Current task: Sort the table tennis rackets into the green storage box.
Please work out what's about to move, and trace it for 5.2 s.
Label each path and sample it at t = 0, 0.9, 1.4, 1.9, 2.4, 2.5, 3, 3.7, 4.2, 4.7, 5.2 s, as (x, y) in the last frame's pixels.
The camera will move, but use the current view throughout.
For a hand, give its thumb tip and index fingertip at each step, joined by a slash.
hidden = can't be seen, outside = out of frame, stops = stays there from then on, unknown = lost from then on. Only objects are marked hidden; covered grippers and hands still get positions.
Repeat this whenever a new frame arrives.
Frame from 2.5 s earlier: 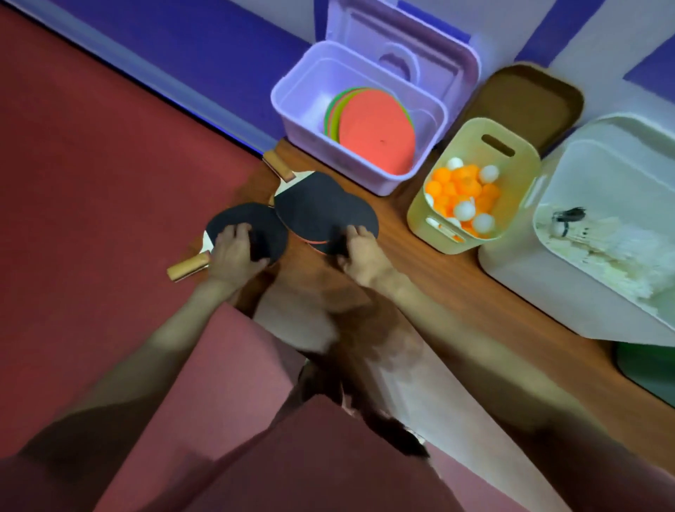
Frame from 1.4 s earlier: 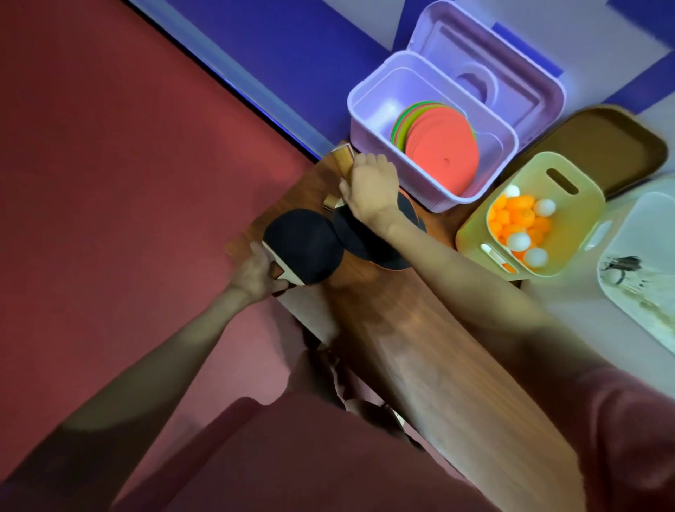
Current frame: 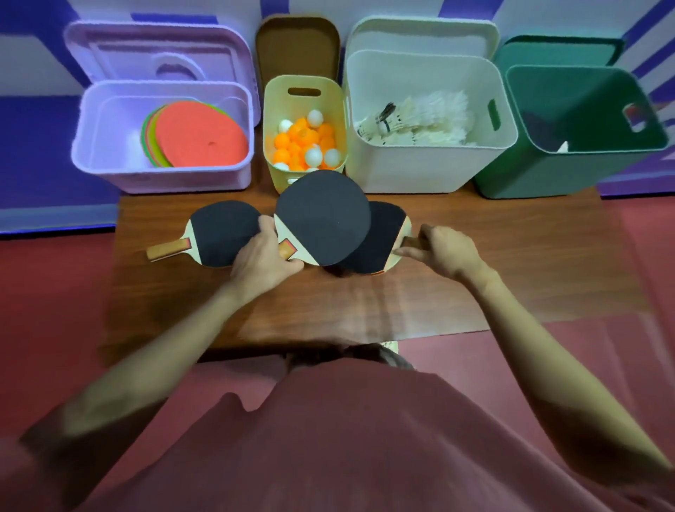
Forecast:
black table tennis racket with wooden handle: (317, 223) (535, 100) (573, 89) (561, 125) (571, 143) (570, 143) hidden hidden hidden hidden hidden
black table tennis racket with wooden handle: (377, 240) (620, 100) (661, 89) (618, 92) (554, 122) (546, 124) (556, 144) stops
black table tennis racket with wooden handle: (218, 235) (218, 235) (218, 235) (218, 235) (218, 235) (218, 235) (218, 235) (221, 233) (227, 243) (297, 237) (446, 188)
left hand: (298, 259)/(275, 232) (505, 142)/(483, 112) (557, 120)/(534, 96) (548, 150)/(525, 127) (548, 149)/(541, 152) (553, 135)/(540, 143) (516, 105)/(517, 100) (235, 241)/(221, 227) (182, 264)/(175, 245) (265, 263)/(252, 243) (412, 213)/(402, 189)
right hand: (396, 249)/(429, 246) (637, 134)/(633, 155) outside (646, 106)/(651, 127) (589, 122)/(604, 135) (582, 125)/(593, 137) (562, 128)/(560, 119) (343, 236)/(333, 213) (285, 254)/(273, 232) (344, 227)/(352, 207) (503, 163)/(504, 155)

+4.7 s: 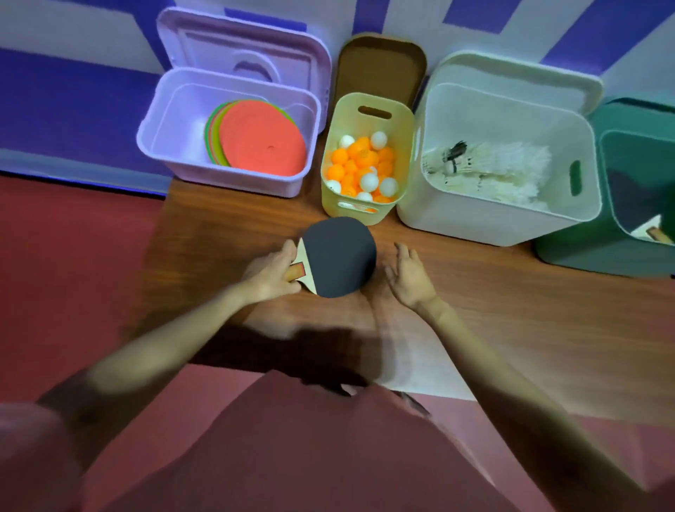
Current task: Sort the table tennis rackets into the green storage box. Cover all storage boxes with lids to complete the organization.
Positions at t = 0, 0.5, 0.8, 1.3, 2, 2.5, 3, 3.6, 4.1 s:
black table tennis racket with wooden handle: (332, 259) (500, 249) (608, 222) (663, 189) (628, 206) (632, 204) (632, 204) (632, 204) hidden
green box lid: (636, 118) (636, 118) (636, 118) (636, 118) (636, 118) (638, 130) (646, 131) outside outside
left hand: (296, 283)/(288, 260) (464, 273)/(459, 244) (584, 251)/(582, 222) (671, 216)/(664, 204) (638, 205)/(639, 202) (656, 105)/(655, 92) (647, 104)/(651, 104) outside outside
right hand: (385, 265)/(398, 244) (582, 243)/(585, 233) outside outside (674, 193)/(666, 181) outside outside outside outside

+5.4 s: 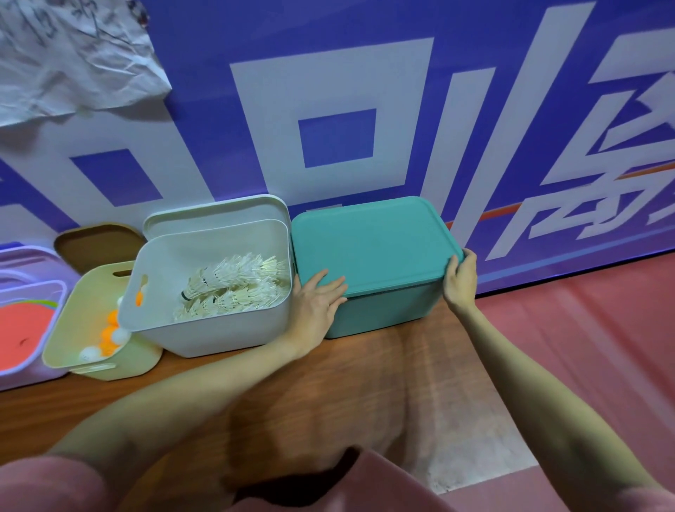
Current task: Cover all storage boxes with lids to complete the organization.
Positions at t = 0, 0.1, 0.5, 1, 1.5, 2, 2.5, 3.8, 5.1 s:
green box lid: (373, 246) (371, 247) (370, 248) (375, 253) (377, 253) (403, 248) stops
white box lid: (215, 215) (215, 215) (215, 215) (215, 215) (215, 215) (221, 214) (208, 215) (190, 250) (203, 268)
left hand: (341, 299)/(344, 286) (340, 303)/(342, 289) (338, 300)/(338, 282) (331, 259)/(315, 233) (312, 245)/(302, 240) (189, 212)/(183, 195) (154, 214)/(158, 201) (114, 286)/(134, 271) (122, 291)/(128, 286)
right hand: (455, 256)/(462, 251) (451, 254)/(459, 249) (447, 258)/(458, 252) (386, 229)/(393, 214) (374, 229)/(386, 212) (270, 210)/(273, 183) (240, 204)/(235, 198) (235, 270)/(224, 261) (262, 284)/(285, 284)

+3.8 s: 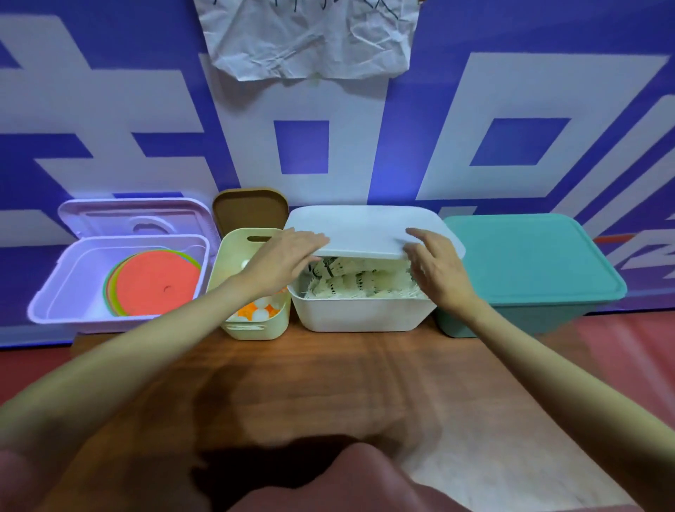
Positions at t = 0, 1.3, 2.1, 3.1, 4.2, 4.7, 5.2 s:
white box lid: (371, 231) (364, 250) (368, 252) (370, 256) (388, 257) stops
brown wooden box lid: (251, 210) (251, 210) (251, 210) (251, 210) (246, 208) (247, 206) (228, 236)
left hand: (318, 256)/(323, 243) (291, 259)/(289, 254) (299, 263)/(293, 256) (315, 235)/(300, 213) (206, 203)/(211, 190) (210, 191)/(216, 192) (182, 247)/(194, 241)
right hand: (421, 259)/(413, 248) (430, 276)/(448, 279) (435, 279)/(437, 284) (368, 233)/(377, 217) (269, 198)/(269, 184) (275, 183)/(276, 181) (264, 244)/(266, 242)

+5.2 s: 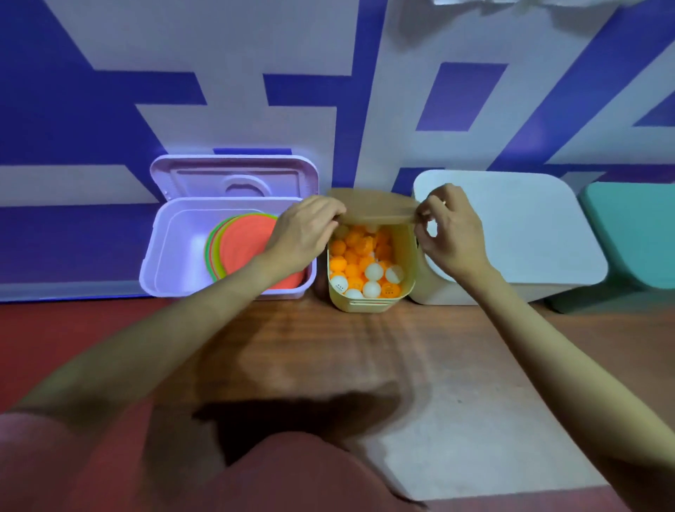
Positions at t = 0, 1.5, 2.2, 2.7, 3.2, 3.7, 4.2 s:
brown wooden box lid: (374, 207) (371, 247) (368, 244) (360, 247) stops
purple box lid with handle: (236, 179) (236, 179) (236, 179) (236, 179) (237, 178) (235, 171) (230, 217)
left hand: (330, 219)/(337, 211) (343, 262)/(344, 235) (337, 255)/(330, 213) (230, 195)/(231, 176) (178, 160)/(180, 156) (158, 154)/(169, 151) (164, 241)/(167, 220)
right hand: (424, 219)/(426, 216) (371, 273)/(379, 260) (361, 239)/(367, 215) (317, 205)/(317, 186) (308, 188)/(292, 177) (300, 158)/(296, 160) (290, 231)/(289, 229)

